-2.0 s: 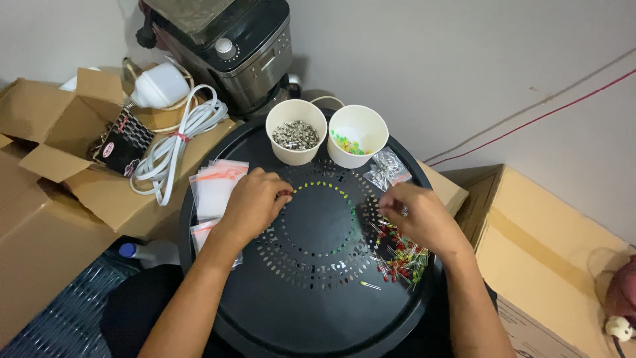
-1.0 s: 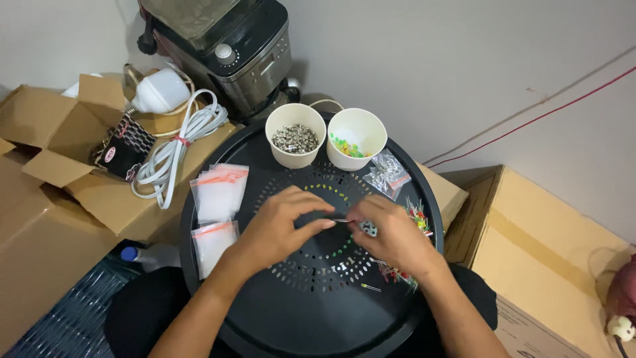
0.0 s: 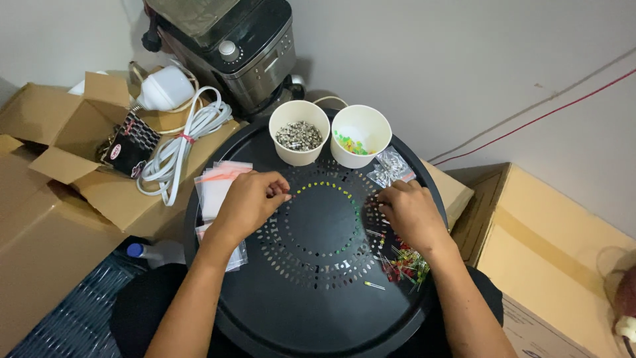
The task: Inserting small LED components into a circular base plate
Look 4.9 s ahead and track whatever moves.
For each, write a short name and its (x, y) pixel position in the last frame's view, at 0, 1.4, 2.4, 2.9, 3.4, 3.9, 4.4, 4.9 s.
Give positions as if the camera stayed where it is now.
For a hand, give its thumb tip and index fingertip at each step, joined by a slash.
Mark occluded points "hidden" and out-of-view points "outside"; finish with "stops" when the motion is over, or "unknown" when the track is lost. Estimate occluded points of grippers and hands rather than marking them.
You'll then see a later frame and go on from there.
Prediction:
red LED: hidden (332, 211) (333, 214) (287, 203) (286, 206) (289, 206) hidden hidden
red LED: hidden hidden hidden hidden hidden hidden (337, 226) (318, 204)
left hand: (285, 199)/(289, 191) (311, 218)/(315, 205) (330, 219)/(335, 213) (283, 203)/(281, 204) (278, 207)/(272, 213) (274, 197)/(276, 193) (331, 224)/(337, 212) (312, 208)/(328, 191)
right hand: (383, 208)/(381, 202) (345, 215)/(341, 210) (345, 214)/(342, 210) (367, 202)/(366, 194) (379, 216)/(376, 213) (379, 232)/(382, 234) (345, 225)/(340, 224) (343, 219)/(350, 211)

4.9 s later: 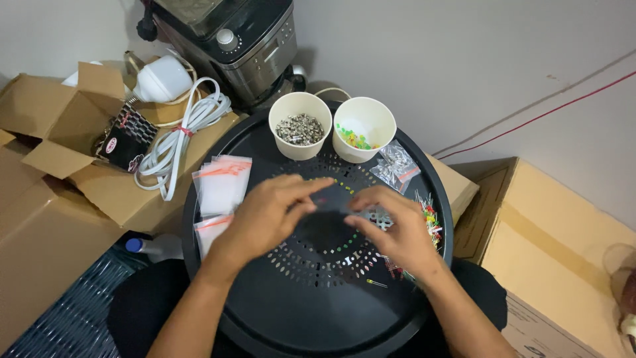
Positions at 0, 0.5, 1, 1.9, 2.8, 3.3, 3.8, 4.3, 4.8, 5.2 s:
red LED: (320, 202) (291, 199) (289, 208) hidden hidden hidden hidden hidden hidden hidden
red LED: hidden hidden hidden hidden (415, 191) (357, 215) (332, 228) (288, 214) hidden hidden
left hand: (313, 205)/(330, 189) (287, 200)/(293, 198) (283, 210)/(286, 209) (291, 206)/(294, 200) (290, 204)/(296, 194) (317, 223)/(324, 209) (324, 228)/(334, 219) (283, 217)/(286, 213) (284, 223)/(287, 214) (291, 214)/(295, 199)
right hand: (346, 218)/(353, 210) (371, 202)/(374, 197) (373, 202)/(375, 198) (407, 213)/(401, 210) (420, 201)/(421, 202) (366, 218)/(363, 212) (340, 238)/(341, 221) (368, 210)/(374, 200) (386, 199)/(388, 193) (413, 208)/(411, 205)

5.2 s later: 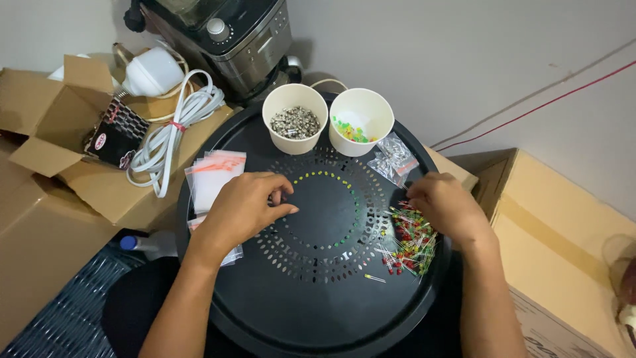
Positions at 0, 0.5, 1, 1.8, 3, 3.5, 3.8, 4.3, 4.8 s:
red LED: hidden hidden hidden hidden (401, 200) (402, 194) (404, 183) (348, 208) (296, 204)
left hand: (287, 210)/(292, 194) (291, 209)/(293, 192) (292, 208)/(295, 192) (278, 192)/(284, 187) (262, 201)/(282, 200) (266, 206)/(280, 205) (264, 209)/(278, 215) (338, 222)/(341, 201) (293, 208)/(303, 200)
right hand: (412, 201)/(409, 198) (417, 200)/(418, 197) (413, 205)/(414, 200) (404, 200)/(410, 199) (405, 191)/(403, 187) (404, 187)/(407, 185) (408, 182)/(410, 178) (360, 206)/(355, 199) (364, 198)/(362, 192)

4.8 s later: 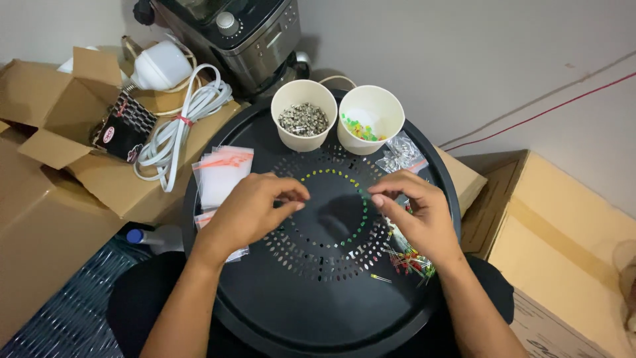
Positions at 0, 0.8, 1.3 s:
red LED: (302, 202) (292, 215) hidden
left hand: (299, 206)/(309, 198) (287, 221)/(290, 209) (292, 216)/(296, 200)
right hand: (372, 198)/(370, 192) (417, 175)/(415, 166) (412, 189)/(412, 184)

